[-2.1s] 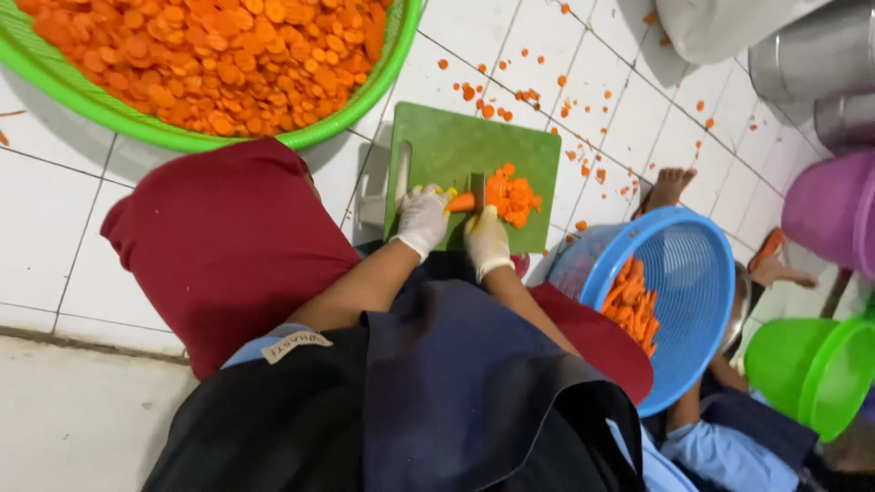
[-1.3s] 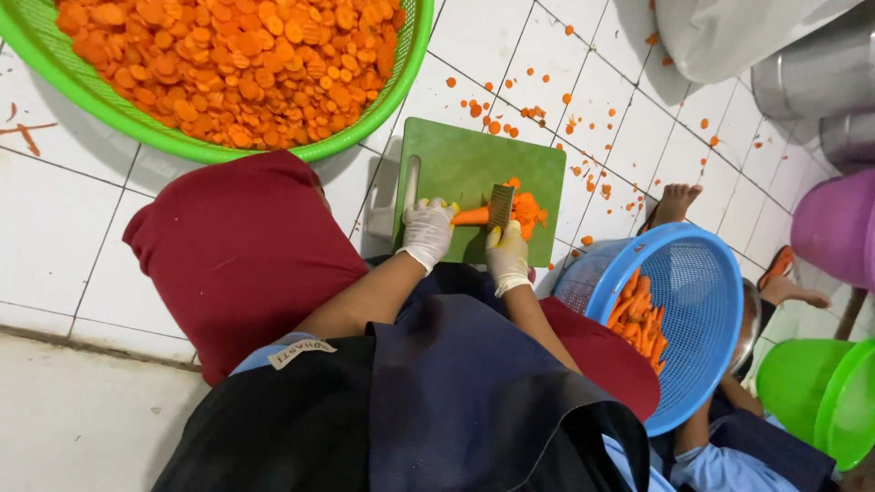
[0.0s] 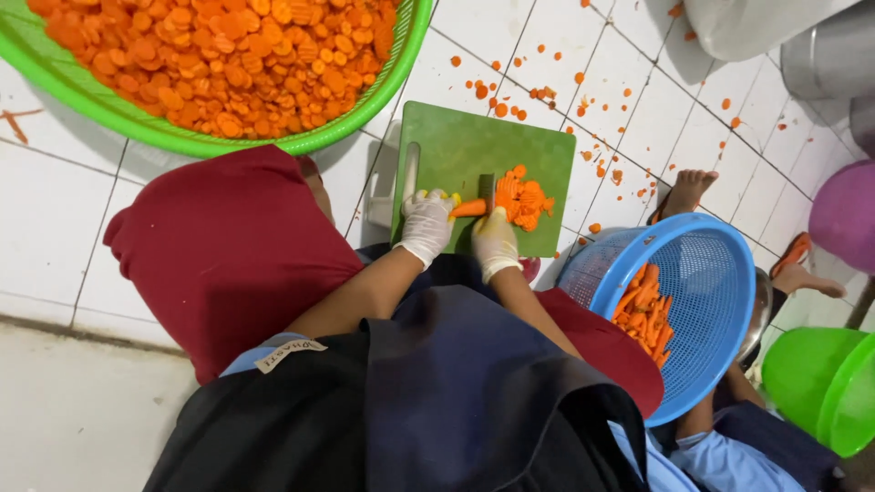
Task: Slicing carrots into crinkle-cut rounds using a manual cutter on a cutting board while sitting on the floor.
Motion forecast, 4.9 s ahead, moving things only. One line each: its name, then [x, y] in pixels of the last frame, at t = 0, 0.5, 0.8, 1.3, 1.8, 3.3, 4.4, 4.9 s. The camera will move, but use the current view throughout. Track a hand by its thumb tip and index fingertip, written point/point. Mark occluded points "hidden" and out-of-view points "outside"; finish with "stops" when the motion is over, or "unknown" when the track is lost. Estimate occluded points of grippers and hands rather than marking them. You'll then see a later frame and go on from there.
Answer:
metal crinkle cutter: [487, 195] [495, 198] [484, 194] [488, 194] [492, 200] [483, 195] [477, 190] [470, 189]

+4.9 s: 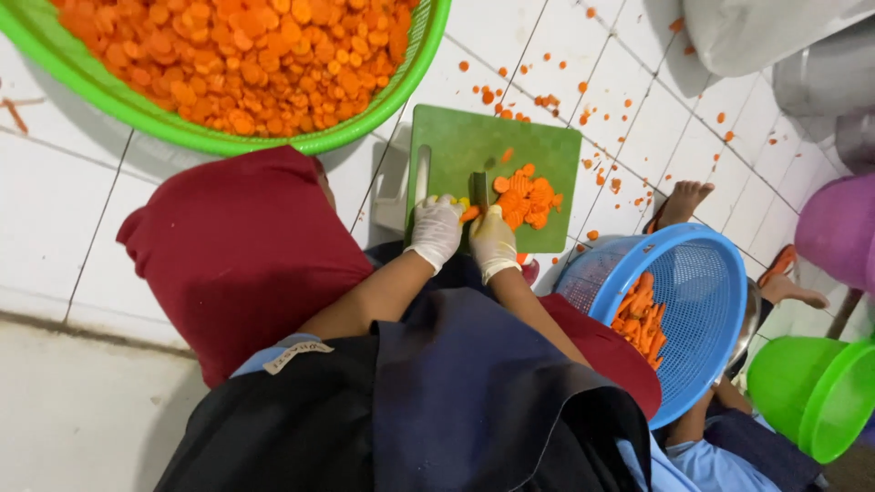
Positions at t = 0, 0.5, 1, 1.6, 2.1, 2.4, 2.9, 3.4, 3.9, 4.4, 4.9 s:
metal crinkle cutter: [479, 193] [479, 194] [479, 199] [482, 194] [507, 201] [499, 200] [496, 196] [491, 193] [496, 196] [498, 195] [488, 192]
right hand: [478, 216]/[487, 219] [479, 215]/[487, 219] [479, 223]/[488, 227] [480, 221]/[489, 222] [503, 220]/[511, 224] [497, 220]/[507, 224] [493, 217]/[501, 221] [486, 214]/[495, 220] [496, 220]/[504, 222] [496, 217]/[503, 222] [485, 215]/[495, 219]

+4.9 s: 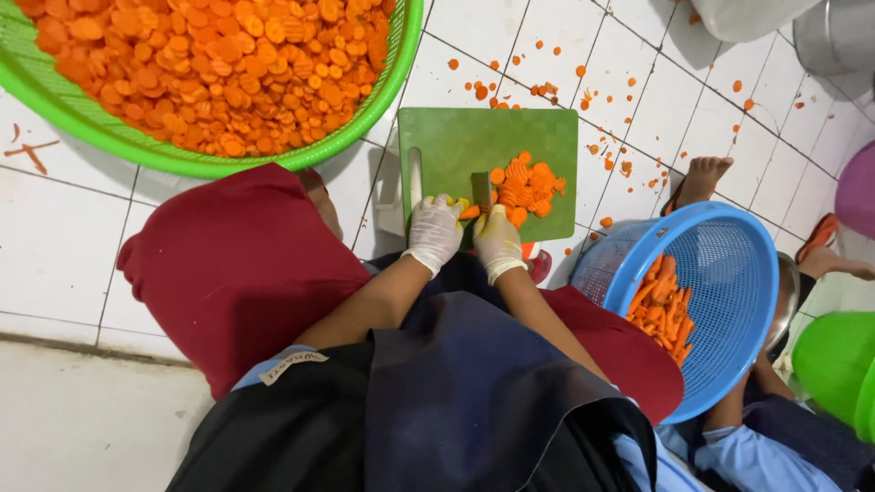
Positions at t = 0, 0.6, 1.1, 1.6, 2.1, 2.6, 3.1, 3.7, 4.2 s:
metal crinkle cutter: [481, 193] [482, 195] [478, 207] [494, 197] [489, 194] [492, 195] [505, 188] [528, 190] [546, 179]
right hand: [480, 216]/[490, 219] [482, 217]/[493, 221] [479, 229]/[490, 232] [491, 220]/[502, 224] [487, 215]/[495, 218] [489, 214]/[494, 214] [502, 210]/[511, 212] [521, 210]/[527, 214] [536, 196]/[543, 200]

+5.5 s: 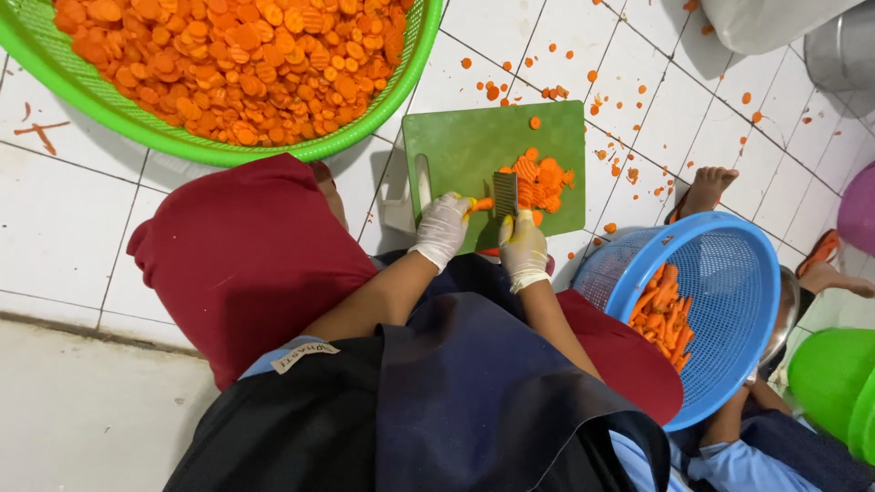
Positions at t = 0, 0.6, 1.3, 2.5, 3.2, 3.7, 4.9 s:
metal crinkle cutter: [505, 195] [498, 189] [499, 190] [522, 197] [540, 188] [492, 199] [495, 199]
right hand: [506, 218]/[516, 225] [496, 211]/[506, 216] [498, 214]/[508, 220] [518, 215]/[522, 219] [522, 209]/[532, 206] [492, 223]/[503, 226] [493, 222]/[504, 226]

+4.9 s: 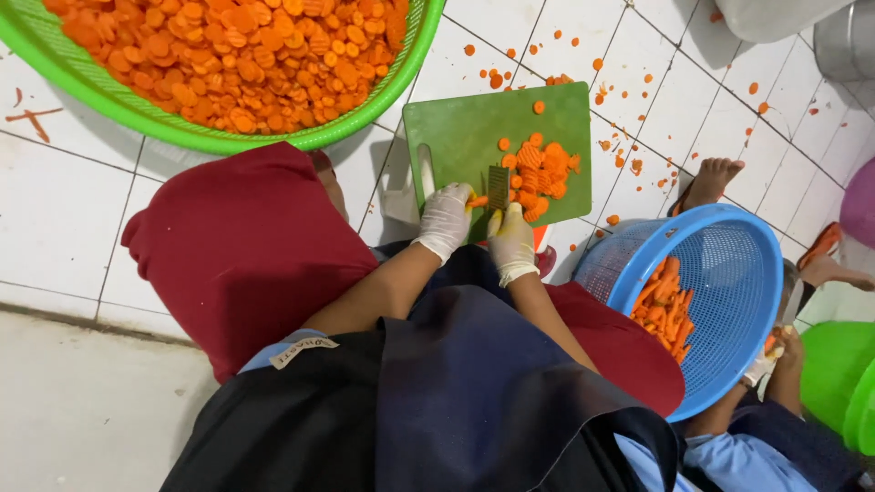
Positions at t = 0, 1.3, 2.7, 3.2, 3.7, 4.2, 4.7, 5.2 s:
metal crinkle cutter: [498, 190] [490, 190] [481, 186] [483, 188] [484, 190] [481, 187] stops
right hand: [495, 213]/[506, 218] [490, 212]/[501, 216] [481, 210]/[492, 213] [483, 212]/[495, 216] [485, 215]/[496, 219] [480, 211]/[490, 216] stops

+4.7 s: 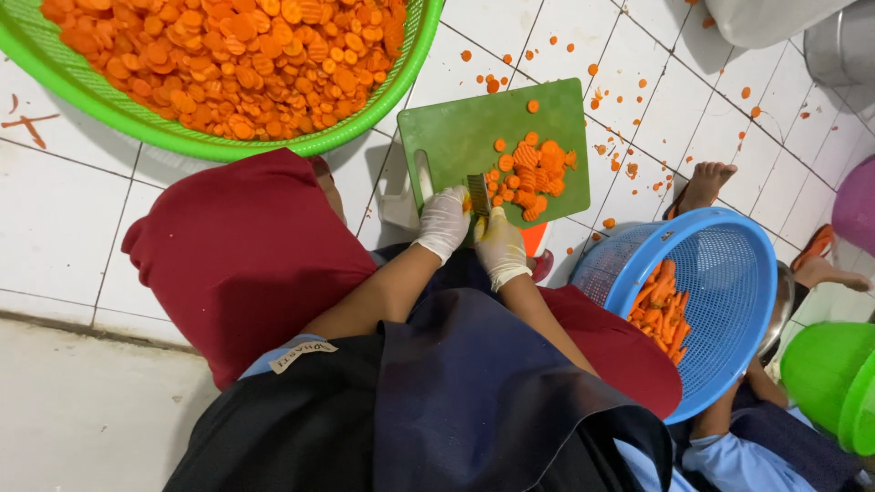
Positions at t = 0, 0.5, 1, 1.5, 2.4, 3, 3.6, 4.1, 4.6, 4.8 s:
green cutting board: [496, 161] [496, 161] [496, 161] [501, 175] [489, 180] [482, 46] outside [242, 34] [477, 204] [473, 196]
metal crinkle cutter: [479, 195] [474, 195] [487, 196] [550, 223] [587, 248] [685, 301] [686, 297] [780, 372] [711, 375] [675, 325]
small pile of carrot slices: [535, 174] [535, 174] [535, 174] [535, 174] [520, 186] [543, 54] hidden hidden hidden hidden
left hand: [468, 209]/[464, 204] [468, 206]/[465, 203] [468, 210]/[466, 207] [433, 183]/[417, 164] [419, 210]/[419, 194] [367, 150]/[356, 141] outside [65, 105]/[9, 49] [398, 216]/[403, 200] [401, 206]/[400, 188]
right hand: [479, 220]/[490, 225] [473, 217]/[484, 223] [484, 219]/[493, 218] [532, 236]/[542, 234] [569, 244]/[568, 247] [673, 291]/[673, 290] [671, 295]/[675, 295] [765, 364]/[772, 360] [686, 369]/[696, 369] [649, 321]/[655, 325]

